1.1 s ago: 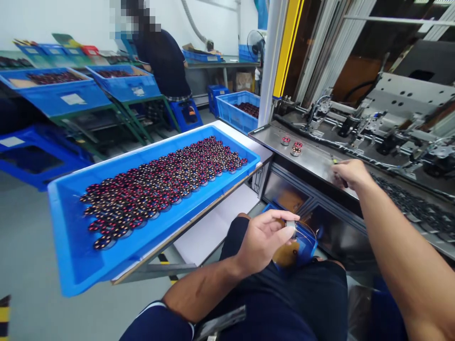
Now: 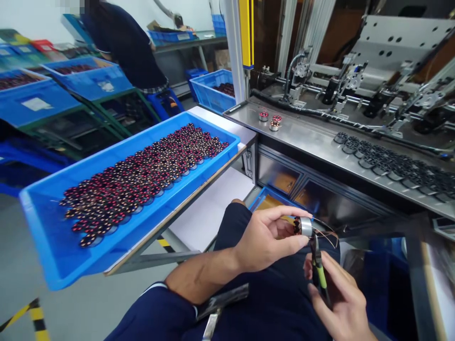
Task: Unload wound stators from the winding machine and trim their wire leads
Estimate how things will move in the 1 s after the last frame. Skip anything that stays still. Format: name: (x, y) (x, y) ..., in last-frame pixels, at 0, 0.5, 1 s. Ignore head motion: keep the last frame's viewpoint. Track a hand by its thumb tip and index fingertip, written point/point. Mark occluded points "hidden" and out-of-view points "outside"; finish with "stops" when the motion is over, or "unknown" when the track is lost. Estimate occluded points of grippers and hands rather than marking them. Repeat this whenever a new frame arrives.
left hand: (311, 244)/(312, 216) (306, 234)/(312, 222) (307, 240)/(314, 228)

